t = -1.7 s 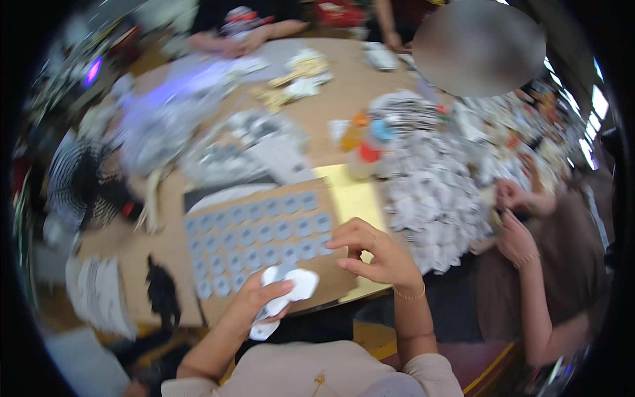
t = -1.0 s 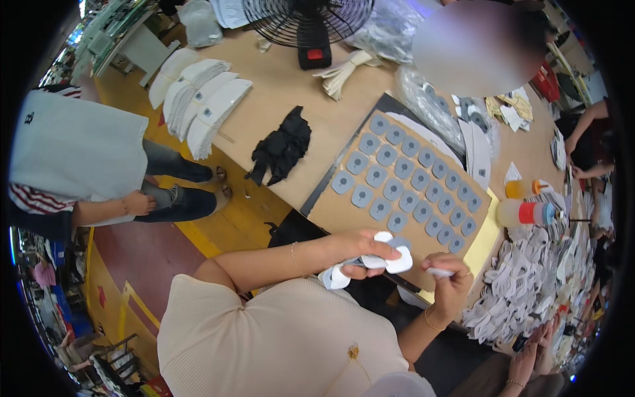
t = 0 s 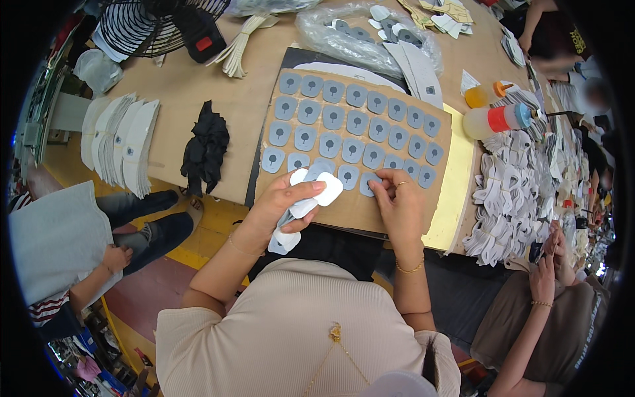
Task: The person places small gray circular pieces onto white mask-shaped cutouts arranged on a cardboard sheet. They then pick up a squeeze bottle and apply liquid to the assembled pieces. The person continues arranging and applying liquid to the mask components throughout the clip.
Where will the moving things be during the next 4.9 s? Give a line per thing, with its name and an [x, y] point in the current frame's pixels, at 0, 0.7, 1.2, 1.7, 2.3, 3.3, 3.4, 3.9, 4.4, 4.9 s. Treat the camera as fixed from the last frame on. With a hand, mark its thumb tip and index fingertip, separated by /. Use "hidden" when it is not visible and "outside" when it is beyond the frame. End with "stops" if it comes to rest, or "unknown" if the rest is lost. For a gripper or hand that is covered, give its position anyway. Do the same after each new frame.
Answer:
bunch of gray and white patches: [306, 198] [329, 205] [315, 195] [324, 202] [326, 201] [346, 218] [340, 216] [343, 214] [346, 217] [343, 211]
gray patch with tree logo: hidden [352, 201] [408, 199] [387, 193] [383, 188] [391, 191] stops
gray patch with tree logo: hidden hidden hidden hidden hidden hidden hidden [365, 204] [366, 219] [406, 196]
left hand: [320, 181]/[323, 190] [349, 191]/[346, 196] [334, 180]/[332, 183] [341, 191]/[339, 192] [341, 192]/[339, 188] [368, 216]/[359, 208] [362, 211]/[354, 201] [371, 216]/[365, 204] [363, 202]/[362, 203] [362, 197]/[359, 203]
right hand: [373, 183]/[381, 174] [361, 206]/[361, 194] [409, 202]/[407, 190] [391, 192]/[397, 185] [381, 199]/[389, 187] [515, 390]/[532, 387] [494, 298]/[502, 266] [371, 199]/[377, 200] [375, 215]/[376, 213] [412, 194]/[416, 191]

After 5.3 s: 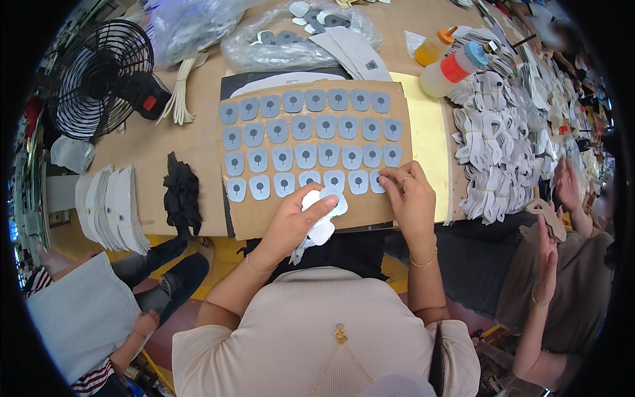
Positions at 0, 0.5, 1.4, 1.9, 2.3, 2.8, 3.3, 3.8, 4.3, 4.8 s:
bunch of gray and white patches: [319, 216] [320, 226] [304, 221] [306, 224] [281, 219] [230, 228] [213, 234] [214, 230] [220, 223] [221, 218]
gray patch with tree logo: hidden hidden hidden hidden hidden [255, 249] [247, 214] [238, 216] stops
gray patch with tree logo: hidden hidden hidden hidden hidden hidden hidden hidden [237, 241] [254, 236]
left hand: [334, 196]/[336, 203] [340, 205]/[338, 211] [323, 192]/[328, 205] [318, 191]/[323, 201] [277, 167]/[294, 173] [210, 185]/[217, 183] [191, 198]/[194, 194] [192, 193]/[197, 189] [193, 185]/[204, 183] [195, 180]/[203, 177]
right hand: [380, 179]/[385, 176] [399, 192]/[404, 184] [397, 182]/[401, 173] [403, 197]/[397, 181] [311, 248]/[324, 234] [272, 245]/[264, 240] [254, 209]/[252, 203] [250, 232]/[242, 220] [245, 250]/[234, 245] [259, 239]/[260, 238]

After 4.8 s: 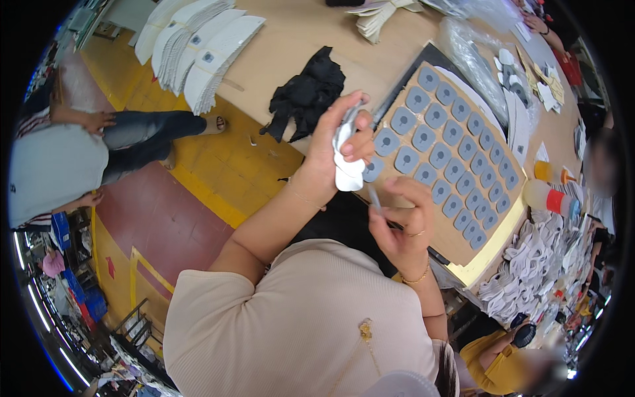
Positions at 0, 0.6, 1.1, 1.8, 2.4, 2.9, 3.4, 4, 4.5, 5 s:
bunch of gray and white patches: [347, 152] [334, 161] [340, 162] [356, 157] [358, 158] [378, 161] [385, 156] [387, 168] [403, 191] [400, 188]
gray patch with tree logo: [374, 198] [385, 189] [388, 182] [393, 182] stops
gray patch with tree logo: hidden hidden hidden [355, 228] [403, 196] [408, 193] stops
gray patch with tree logo: hidden hidden hidden hidden hidden hidden hidden hidden [424, 208] [433, 230]
left hand: [353, 96]/[365, 102] [343, 109]/[355, 112] [352, 109]/[364, 113] [368, 113]/[380, 119] [370, 113]/[385, 121] [388, 112]/[399, 119] [392, 117]/[407, 126] [392, 141]/[411, 137] [416, 172]/[427, 165] [415, 173]/[422, 166]
right hand: [375, 203]/[389, 208] [392, 189]/[397, 180] [387, 192]/[393, 179] [371, 231]/[374, 224] [405, 200]/[411, 191] [383, 214]/[403, 200] [426, 219]/[435, 205] [418, 211]/[425, 202] [423, 217]/[430, 217] [438, 229]/[442, 225]

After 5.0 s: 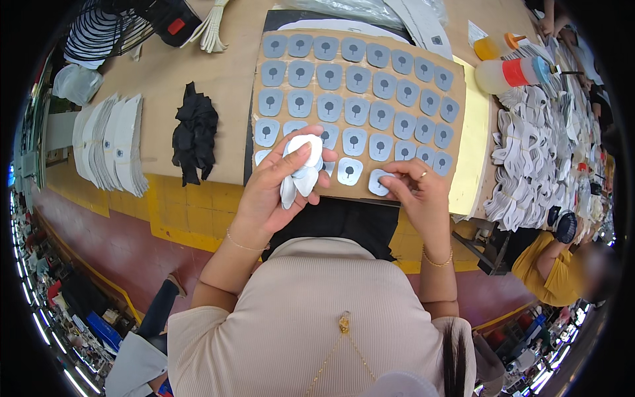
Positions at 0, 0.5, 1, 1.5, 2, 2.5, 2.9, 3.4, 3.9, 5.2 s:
bunch of gray and white patches: [301, 167] [315, 173] [318, 185] [325, 181] [336, 195] [341, 183] [336, 183] [346, 189] [337, 187] [352, 197]
gray patch with tree logo: hidden hidden hidden hidden [366, 197] [421, 195] [413, 184] stops
gray patch with tree logo: hidden hidden hidden hidden hidden hidden hidden [361, 200] [457, 188] [436, 186]
left hand: [301, 145]/[318, 129] [317, 152]/[331, 142] [330, 169]/[339, 164] [330, 161]/[344, 154] [357, 186]/[360, 182] [348, 177]/[358, 152] [352, 181]/[356, 154] [371, 194]/[361, 179] [353, 175]/[354, 172] [368, 201]/[372, 181]
right hand: [383, 178]/[387, 171] [379, 175]/[378, 162] [407, 181]/[404, 177] [402, 180]/[405, 172] [384, 200]/[385, 186] [423, 197]/[427, 184] [416, 184]/[421, 176] [362, 211]/[378, 200] [457, 187]/[460, 181] [388, 192]/[394, 182]

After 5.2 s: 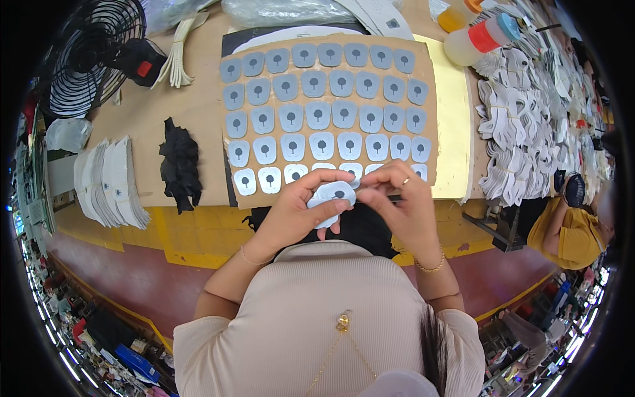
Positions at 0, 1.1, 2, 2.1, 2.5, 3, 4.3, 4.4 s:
gray patch with tree logo: [355, 185] [430, 66] [429, 67] [429, 66] [426, 62] [423, 66] [432, 70] [432, 70]
left hand: [347, 203]/[350, 182] [338, 200]/[340, 190] [342, 201]/[344, 191] [343, 200]/[345, 190] [343, 200]/[346, 188] [345, 205]/[353, 194] outside outside
right hand: [367, 190]/[371, 179] [420, 67]/[422, 59] [418, 73]/[429, 58] [418, 73]/[427, 63] [418, 72]/[423, 60] [420, 72]/[432, 52] [440, 115]/[435, 107] [441, 116]/[436, 108]

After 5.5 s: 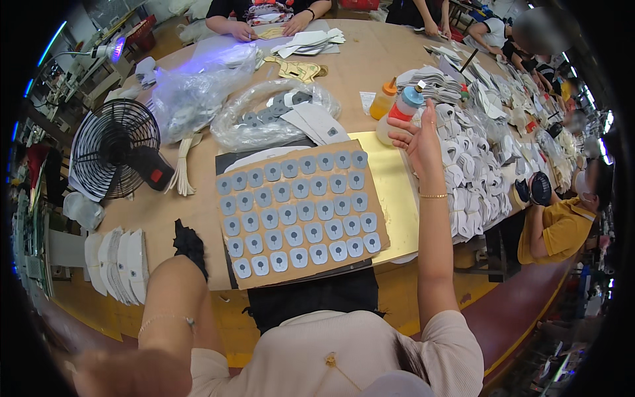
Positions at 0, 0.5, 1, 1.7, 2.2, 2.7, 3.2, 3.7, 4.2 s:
squeeze bottle with red label and blue top: [400, 116] [391, 147] [453, 169] [430, 260] [406, 282] [389, 295] [410, 278] [423, 269] [429, 267]
small white nozzle cap: [421, 84] [399, 169] [401, 206] [339, 238] [335, 234] [327, 246] [218, 154] [225, 158] [225, 160]
right hand: [432, 110]/[417, 104] [411, 143]/[396, 139] [422, 197]/[439, 159] [375, 287]/[411, 232] [352, 291]/[388, 254] [361, 279]/[369, 264] [376, 252]/[408, 240] [385, 253]/[419, 236] [388, 253]/[424, 234]

